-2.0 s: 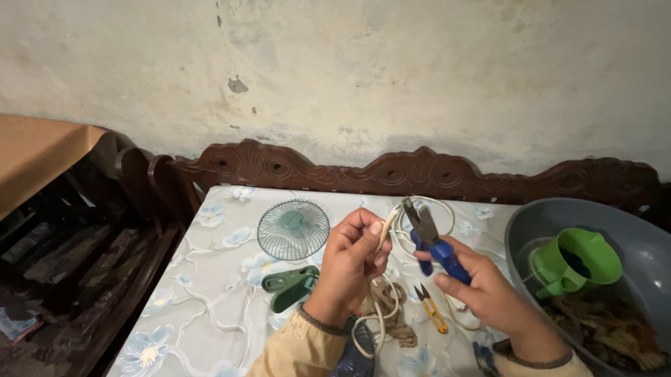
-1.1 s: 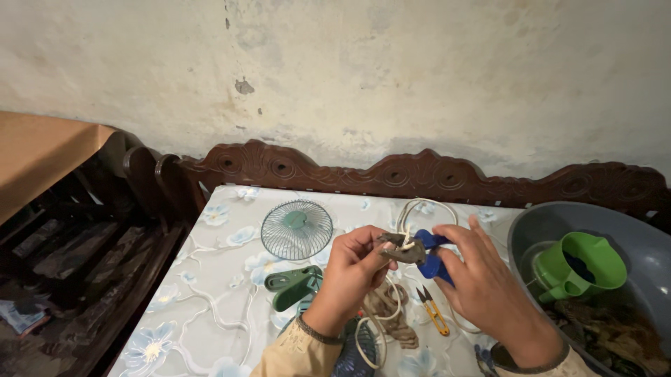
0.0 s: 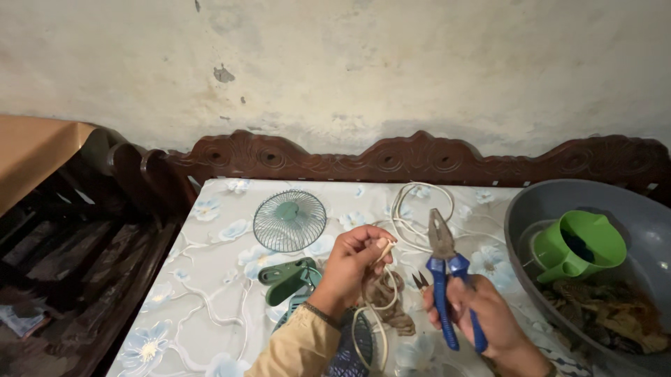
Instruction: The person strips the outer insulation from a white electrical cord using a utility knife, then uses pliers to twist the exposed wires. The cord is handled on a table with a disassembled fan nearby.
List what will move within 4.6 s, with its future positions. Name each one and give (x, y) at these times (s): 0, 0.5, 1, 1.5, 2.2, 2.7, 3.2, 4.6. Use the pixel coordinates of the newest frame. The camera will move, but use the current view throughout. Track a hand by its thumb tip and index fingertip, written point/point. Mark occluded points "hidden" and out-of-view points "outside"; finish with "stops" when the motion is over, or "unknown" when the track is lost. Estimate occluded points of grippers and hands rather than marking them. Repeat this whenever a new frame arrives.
blue-handled pliers: (448, 267) (447, 273) (443, 273) (444, 280) (452, 281) (453, 294) (433, 305) hidden
white electrical cord: (393, 283) (397, 285) (401, 298) (401, 303) (400, 302) (400, 286) (396, 280) (320, 309)
left hand: (386, 240)/(393, 241) (388, 247)/(392, 247) (400, 271)/(402, 269) (405, 278)/(412, 273) (401, 271)/(408, 272) (386, 263)/(391, 248) (373, 252)/(369, 228) (306, 277)/(302, 271)
right hand: (459, 279)/(436, 294) (440, 298)/(437, 285) (455, 296)/(455, 269) (450, 296)/(460, 269) (454, 296)/(462, 239) (460, 303)/(448, 301) (435, 330)/(442, 310) (331, 276)/(330, 266)

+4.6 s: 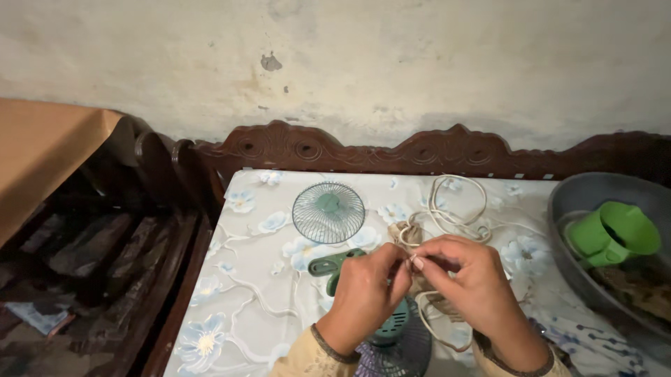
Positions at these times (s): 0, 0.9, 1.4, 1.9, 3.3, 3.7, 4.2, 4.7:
white electrical cord: (421, 295) (440, 289) (452, 271) (452, 290) (454, 271) (459, 284) (476, 289) (474, 291)
left hand: (410, 265)/(405, 259) (438, 252)/(429, 254) (446, 249)/(439, 246) (448, 253)/(438, 255) (449, 241)/(455, 240) (462, 253)/(445, 246) (468, 258)/(477, 265) (473, 277)/(476, 271)
right hand: (422, 263)/(418, 254) (441, 252)/(442, 245) (450, 245)/(446, 238) (452, 249)/(451, 238) (480, 234)/(470, 224) (469, 270)/(458, 248) (492, 256)/(490, 253) (496, 258)/(485, 252)

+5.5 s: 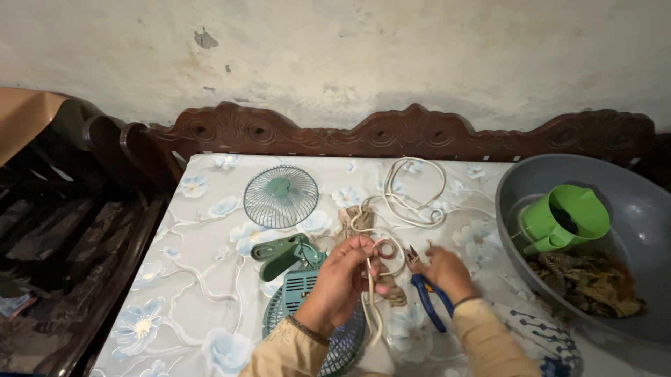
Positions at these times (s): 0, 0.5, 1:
blue-handled pliers: (421, 280) (416, 283) (410, 294)
white electrical cord: (371, 285) (370, 273) (378, 272)
right hand: (411, 264)/(427, 253) (410, 298)/(421, 277) (412, 273)/(421, 272)

